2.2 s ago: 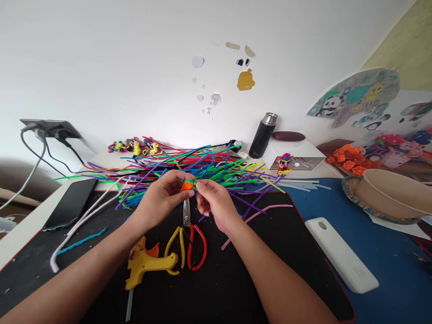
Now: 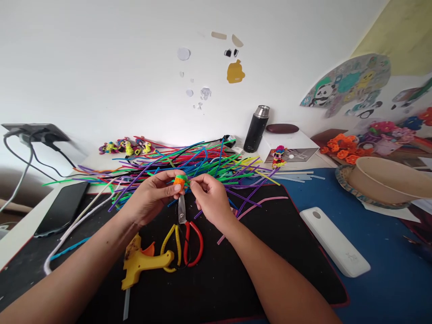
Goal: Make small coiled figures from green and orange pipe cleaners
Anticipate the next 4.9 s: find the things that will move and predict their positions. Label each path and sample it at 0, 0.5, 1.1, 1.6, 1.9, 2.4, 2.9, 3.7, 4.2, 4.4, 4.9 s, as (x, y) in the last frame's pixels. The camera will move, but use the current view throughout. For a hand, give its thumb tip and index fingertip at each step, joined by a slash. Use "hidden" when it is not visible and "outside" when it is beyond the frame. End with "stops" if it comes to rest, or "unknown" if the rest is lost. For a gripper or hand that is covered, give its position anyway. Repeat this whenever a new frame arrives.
green and orange coiled pipe cleaner figure: (180, 182) (154, 163) (136, 155) (125, 149) (133, 153) (150, 160) (157, 165) stops
yellow hot glue gun: (138, 262) (135, 264) (129, 257) (179, 175) (190, 174) (195, 173) stops
left hand: (183, 187)/(183, 175) (156, 164)/(156, 155) (134, 155)/(137, 147) (121, 151)/(129, 140) (133, 155)/(137, 144) (155, 165)/(156, 154) (164, 169)/(163, 158) (167, 172)/(165, 160) stops
right hand: (188, 182)/(191, 187) (130, 292)/(149, 252) (140, 273)/(137, 253) (186, 178)/(186, 190) (194, 173)/(182, 186) (190, 175)/(185, 191) (186, 177)/(186, 198) (186, 177)/(188, 199) stops

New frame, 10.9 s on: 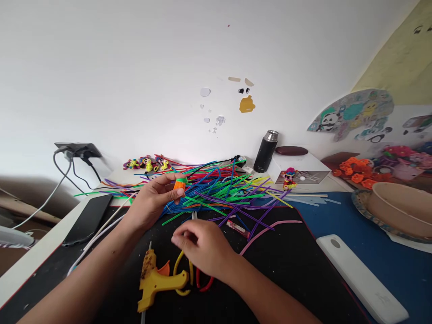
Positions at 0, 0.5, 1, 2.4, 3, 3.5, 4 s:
green and orange coiled pipe cleaner figure: (180, 184) (191, 198) (196, 201) (197, 204) stops
left hand: (187, 195)/(183, 179) (198, 205)/(197, 193) (203, 211)/(203, 199) (205, 209)/(206, 201) (204, 208)/(205, 201) (208, 213)/(203, 202) (211, 216)/(205, 205)
right hand: (171, 239)/(173, 241) (201, 197)/(202, 206) (204, 201)/(203, 208) (204, 205)/(206, 211) (205, 200)/(204, 209) (203, 199)/(206, 208) (201, 200)/(207, 210)

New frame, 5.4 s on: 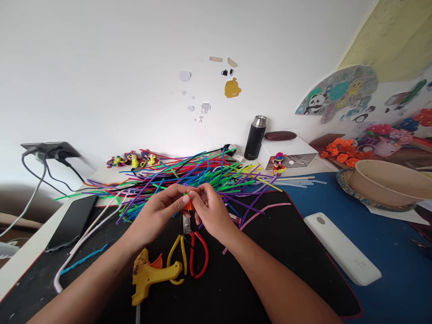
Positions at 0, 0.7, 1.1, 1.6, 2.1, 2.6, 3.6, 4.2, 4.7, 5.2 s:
left hand: (194, 196)/(196, 197) (192, 195)/(196, 196) (189, 195)/(192, 193) (186, 190)/(188, 186) (187, 189)/(188, 186) (188, 190)/(188, 189) (190, 193)/(188, 192) stops

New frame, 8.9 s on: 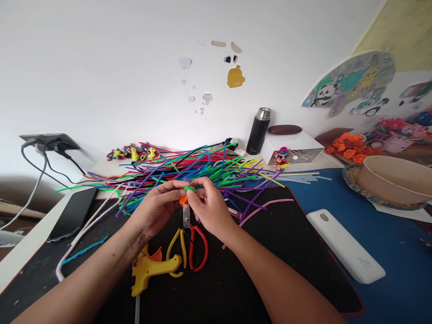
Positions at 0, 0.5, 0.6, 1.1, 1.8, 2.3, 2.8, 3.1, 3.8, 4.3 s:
green and orange coiled pipe cleaner figure: (186, 194) (187, 194) (187, 193) (185, 189) (185, 193) (188, 186) (186, 182) (187, 184) stops
left hand: (188, 192)/(188, 186) (189, 189)/(191, 185) (189, 189)/(190, 186) (185, 185)/(184, 180) (189, 188)/(188, 186) (185, 183)/(190, 179) (190, 187)/(185, 177) (193, 191)/(187, 179) (195, 193)/(190, 186) (191, 188)/(192, 173)
right hand: (186, 192)/(189, 189) (186, 189)/(190, 187) (186, 191)/(191, 187) (191, 180)/(193, 186) (189, 184)/(191, 190) (195, 179)/(196, 186) (195, 178)/(197, 188) (193, 179)/(194, 190) (188, 185)/(189, 188) (194, 179)/(197, 192)

